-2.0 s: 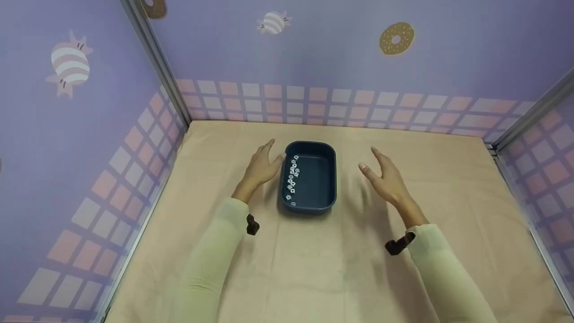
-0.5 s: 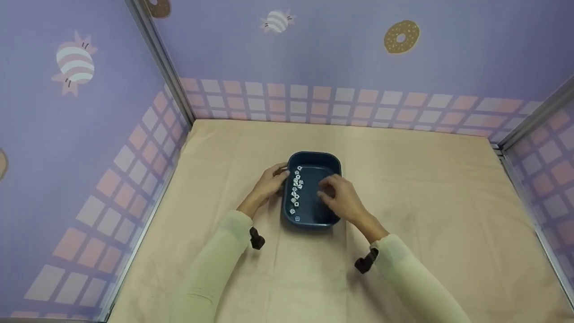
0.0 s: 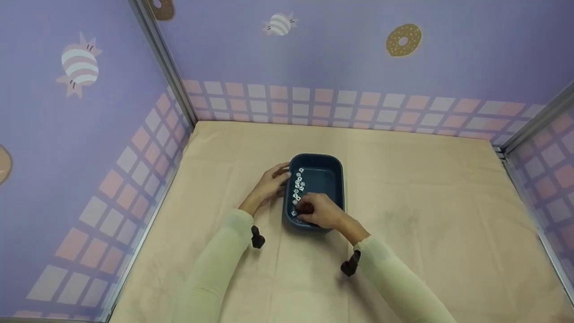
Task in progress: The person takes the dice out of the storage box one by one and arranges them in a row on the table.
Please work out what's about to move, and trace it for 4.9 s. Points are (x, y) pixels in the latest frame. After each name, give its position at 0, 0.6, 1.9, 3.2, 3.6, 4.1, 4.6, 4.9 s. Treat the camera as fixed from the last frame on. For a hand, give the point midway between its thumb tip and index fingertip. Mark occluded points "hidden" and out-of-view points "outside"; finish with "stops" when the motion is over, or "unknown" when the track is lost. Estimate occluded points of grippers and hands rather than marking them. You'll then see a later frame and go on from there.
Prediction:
small white die: hidden hidden (338, 187) (350, 203) stops
right hand: (295, 210) (296, 214) (336, 186) (349, 201) (348, 201) (347, 201) (346, 196) (347, 194)

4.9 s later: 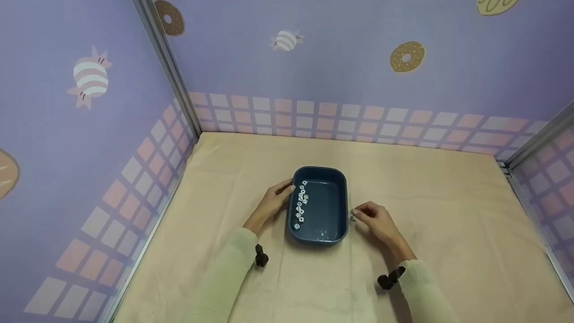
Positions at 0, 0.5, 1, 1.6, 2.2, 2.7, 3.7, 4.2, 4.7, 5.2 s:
right hand: (351, 208) (352, 206) (352, 205) (354, 203) (317, 201) (295, 213) (294, 215) (293, 219) stops

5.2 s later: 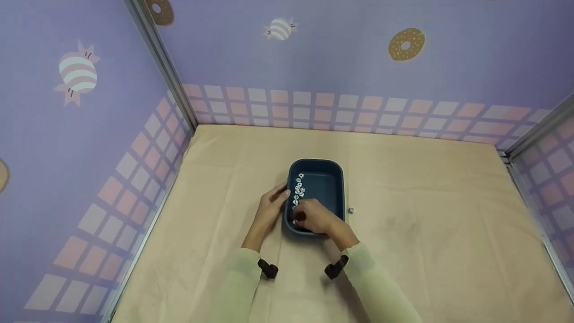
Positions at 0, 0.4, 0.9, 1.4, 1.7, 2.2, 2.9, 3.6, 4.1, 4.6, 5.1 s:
small white die: (295, 222) (311, 213) (360, 203) (356, 209) stops
right hand: (290, 217) (306, 209) (354, 199) (354, 206) (352, 207) (350, 208) (348, 208) (348, 208) (350, 193) (303, 191) (295, 204)

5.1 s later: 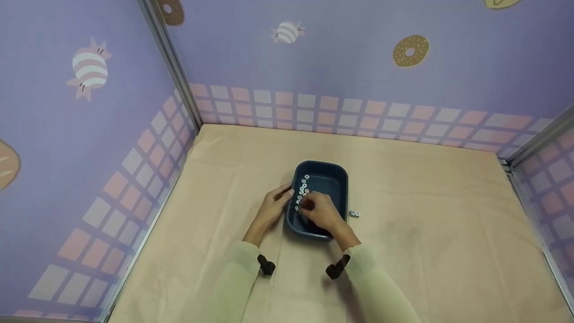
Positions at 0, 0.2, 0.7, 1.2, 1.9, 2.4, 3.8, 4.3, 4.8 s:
small white die: (300, 212) (300, 212) (301, 212) (300, 212) (322, 198) (363, 206) (361, 214) stops
right hand: (296, 205) (297, 206) (297, 208) (298, 208) (319, 196) (358, 204) (356, 210) (328, 187) (296, 194)

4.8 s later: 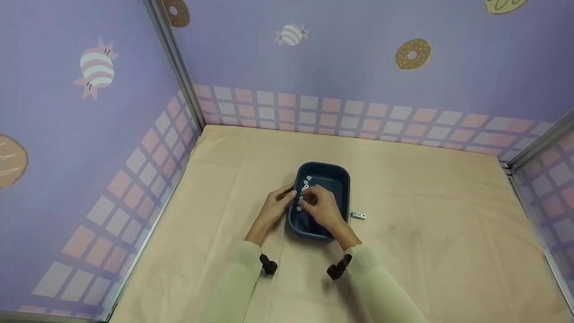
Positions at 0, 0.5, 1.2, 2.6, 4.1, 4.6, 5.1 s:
right hand: (298, 195) (296, 203) (297, 207) (297, 208) (295, 208) (296, 206) (297, 202)

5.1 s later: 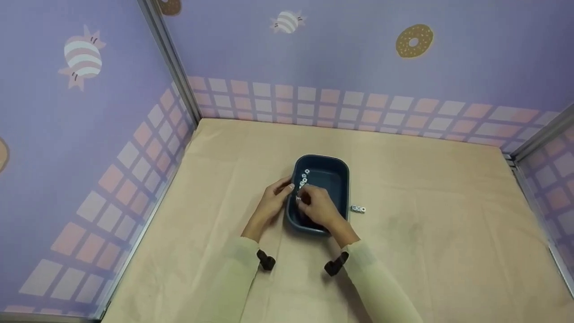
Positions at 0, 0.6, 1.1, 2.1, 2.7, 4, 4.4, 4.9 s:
small white die: (298, 198) (308, 187) (365, 187) (368, 210) (368, 209) hidden hidden (367, 211)
right hand: (295, 196) (305, 184) (360, 183) (364, 206) (362, 208) (363, 194) (331, 174) (299, 187)

